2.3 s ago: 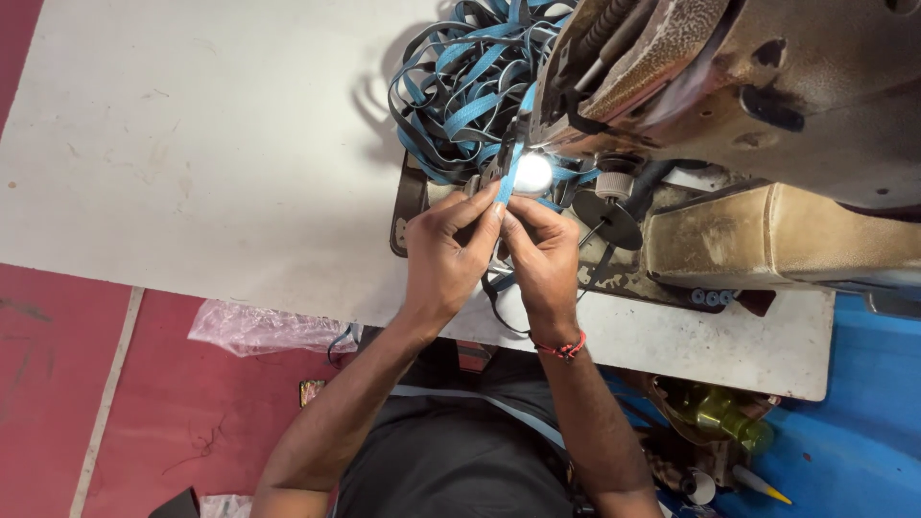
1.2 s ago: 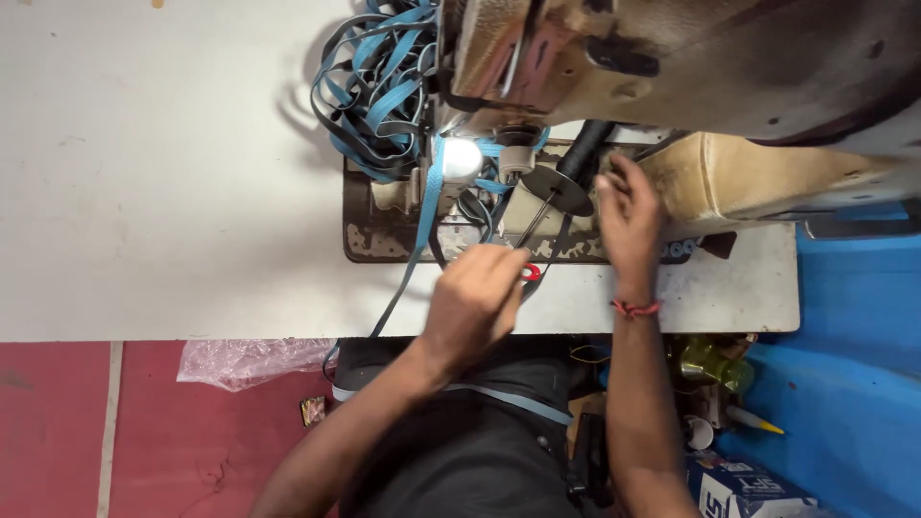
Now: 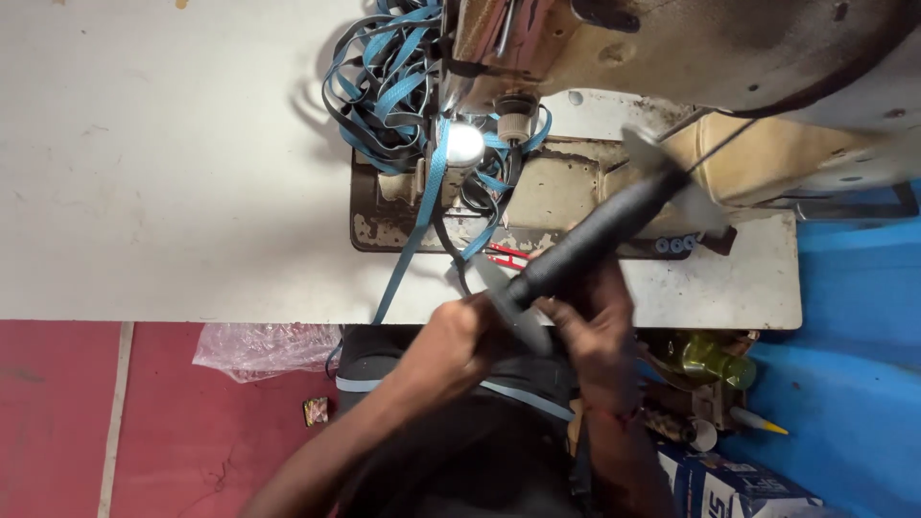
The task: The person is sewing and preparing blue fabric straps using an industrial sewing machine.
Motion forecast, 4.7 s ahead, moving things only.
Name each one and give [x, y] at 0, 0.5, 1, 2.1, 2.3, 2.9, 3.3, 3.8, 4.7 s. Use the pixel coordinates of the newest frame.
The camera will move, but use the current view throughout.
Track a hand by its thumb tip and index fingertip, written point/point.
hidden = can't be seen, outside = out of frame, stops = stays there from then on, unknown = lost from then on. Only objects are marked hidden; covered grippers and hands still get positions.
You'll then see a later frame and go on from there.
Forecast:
spool of black tape on a metal rod: [599, 237] [461, 297] [485, 302] [464, 305] [439, 325] [427, 312] [435, 315] [401, 289] [463, 321]
left hand: [500, 330]/[517, 313] [335, 367]/[341, 348] [346, 334]/[335, 304] [303, 341]/[319, 262] [291, 342]/[285, 270] [270, 349]/[265, 263] [283, 348]/[280, 268] [242, 336]/[239, 255] [342, 342]/[340, 281]
right hand: [545, 294]/[576, 233] [448, 386]/[450, 338] [473, 345]/[463, 333] [521, 339]/[518, 311] [501, 346]/[493, 340] [508, 335]/[497, 308] [495, 354]/[501, 306] [494, 372]/[482, 349] [416, 388]/[443, 377]

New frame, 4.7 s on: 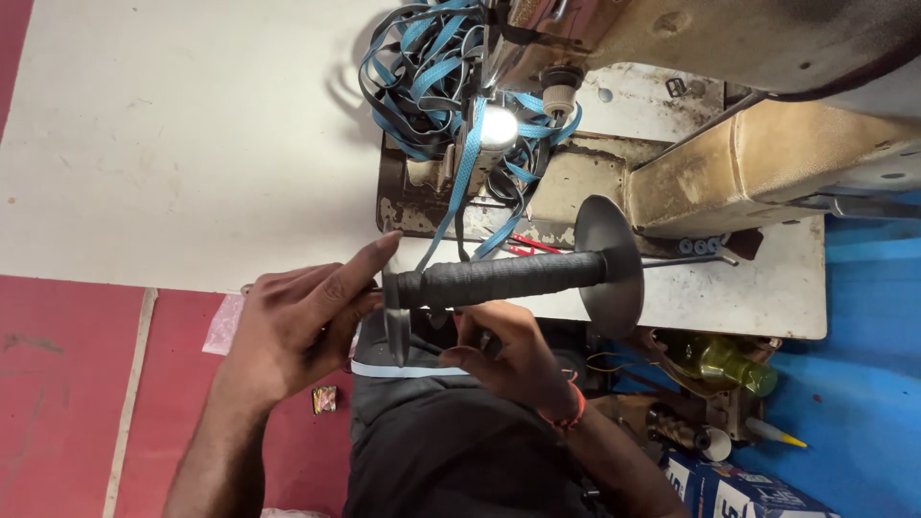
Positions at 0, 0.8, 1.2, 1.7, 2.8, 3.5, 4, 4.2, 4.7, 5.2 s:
spool of black tape on a metal rod: [501, 279] [502, 277] [519, 276] [319, 278] [262, 105] [272, 77] stops
blue fabric strap: [460, 184] [460, 184] [460, 184] [460, 184] [460, 184] [460, 184] [468, 149] [468, 156] [467, 138] [466, 140]
left hand: [378, 299]/[386, 232] [367, 294]/[378, 229] [382, 297]/[387, 238] [232, 342]/[214, 288] [198, 163]/[158, 99] [288, 178]/[275, 149] [469, 167]/[458, 134] stops
right hand: [442, 356]/[468, 347] [514, 329]/[510, 311] [519, 330]/[502, 307] [465, 341]/[449, 328] [479, 310]/[470, 292] [490, 200]/[482, 182] [476, 170]/[462, 163] [473, 166]/[459, 158] stops

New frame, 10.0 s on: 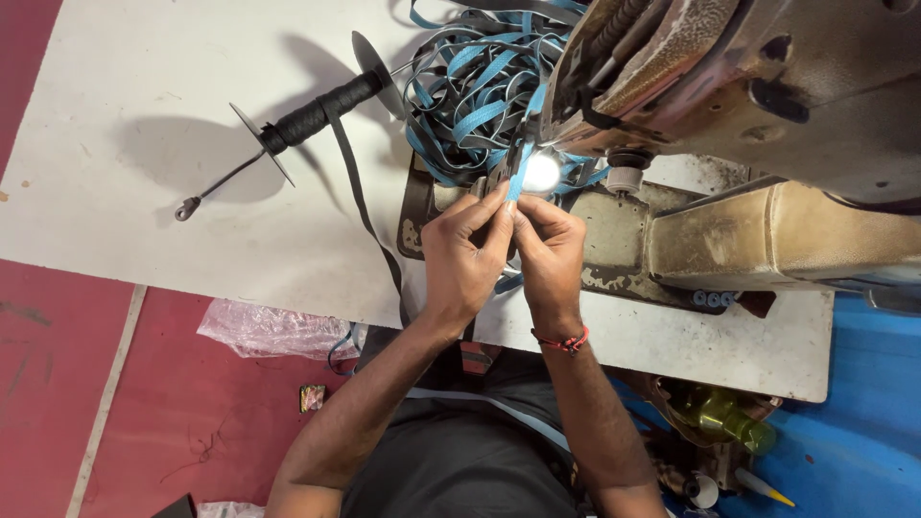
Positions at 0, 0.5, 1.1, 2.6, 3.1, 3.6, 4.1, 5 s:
blue fabric strap: [515, 187] [515, 188] [521, 168] hidden hidden hidden hidden hidden
blue fabric strap: hidden hidden hidden [507, 400] [577, 397] [569, 370] [501, 287] [517, 209]
left hand: [507, 210]/[506, 178] [507, 210]/[506, 178] [512, 194]/[509, 179] [493, 410]/[495, 392] [503, 404]/[503, 399] [388, 396]/[393, 396] [478, 313]/[489, 271] [511, 224]/[519, 210]
right hand: [511, 208]/[497, 197] [510, 208]/[497, 198] [512, 210]/[497, 196] [538, 411]/[535, 400] [646, 412]/[635, 386] [739, 331]/[738, 303] [480, 349]/[463, 333] [542, 234]/[533, 209]

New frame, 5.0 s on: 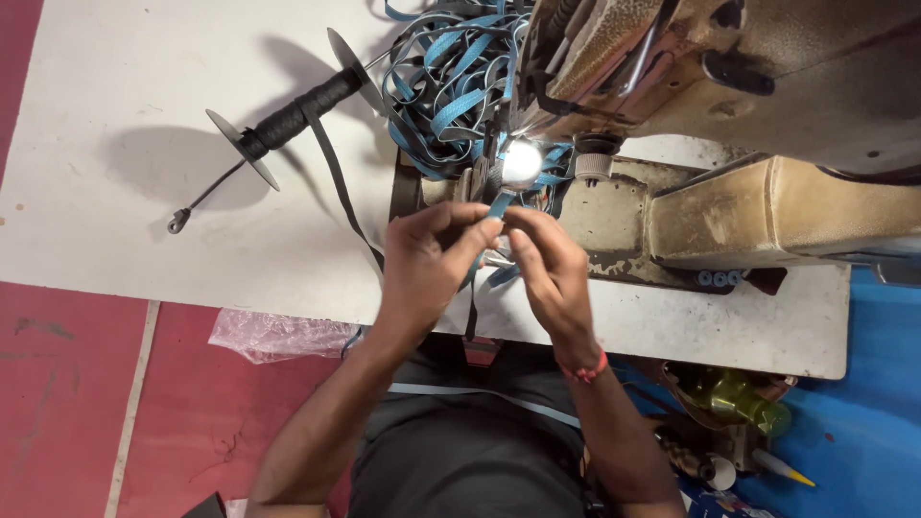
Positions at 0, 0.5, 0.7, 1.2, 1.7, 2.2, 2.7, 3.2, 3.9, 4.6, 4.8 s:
blue fabric strap: [498, 210] [498, 212] [498, 211] [500, 198] [500, 173] stops
left hand: [492, 226]/[499, 211] [495, 179]/[501, 208] [495, 176]/[500, 206] [495, 176]/[500, 205] [492, 192]/[486, 175] [488, 205]/[484, 175] stops
right hand: [526, 233]/[516, 208] [484, 218]/[475, 226] [489, 217]/[480, 230] [496, 213]/[487, 233] [487, 216]/[473, 214] [494, 207]/[482, 196] stops

